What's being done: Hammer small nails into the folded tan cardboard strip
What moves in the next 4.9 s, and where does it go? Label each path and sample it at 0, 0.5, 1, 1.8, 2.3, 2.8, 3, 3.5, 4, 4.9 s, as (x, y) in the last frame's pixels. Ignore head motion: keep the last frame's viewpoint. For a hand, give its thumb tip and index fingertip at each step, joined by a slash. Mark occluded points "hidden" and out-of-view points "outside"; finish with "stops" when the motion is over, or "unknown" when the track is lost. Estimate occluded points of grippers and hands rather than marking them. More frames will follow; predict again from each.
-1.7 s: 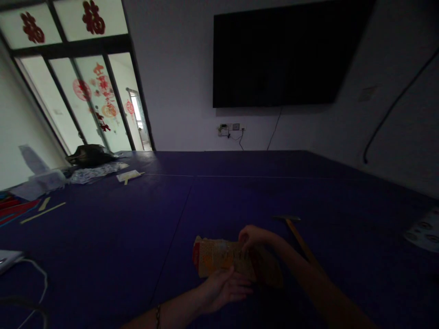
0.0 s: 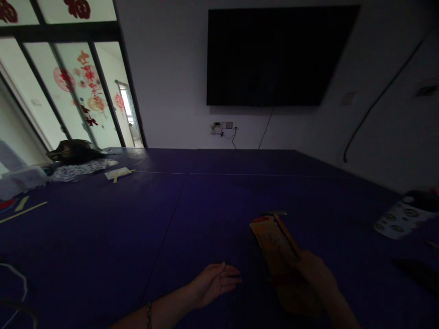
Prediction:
left hand: (225, 263)/(235, 271) (225, 263)/(236, 272) (219, 254)/(230, 256) (216, 252)/(223, 250) stops
right hand: (295, 261)/(294, 262) (295, 260)/(295, 261) (229, 253)/(226, 261) (206, 247)/(205, 268) stops

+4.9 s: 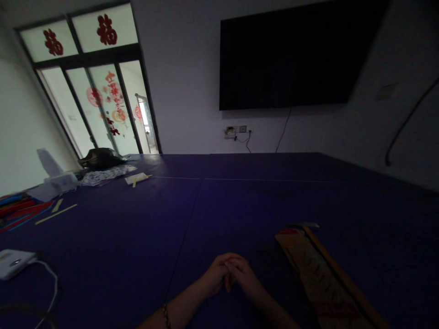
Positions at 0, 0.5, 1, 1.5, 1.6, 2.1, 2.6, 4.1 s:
left hand: (237, 270)/(244, 264) (237, 270)/(243, 263) (236, 270)/(244, 263) (237, 268)/(240, 255) (237, 270)/(241, 255) (239, 271)/(241, 257) (238, 270)/(240, 253) (238, 269)/(242, 258)
right hand: (224, 260)/(224, 281) (224, 261)/(224, 280) (224, 261)/(225, 282) (225, 269)/(223, 270) (226, 270)/(223, 269) (230, 281)/(225, 273) (232, 279)/(226, 265) (231, 273)/(226, 265)

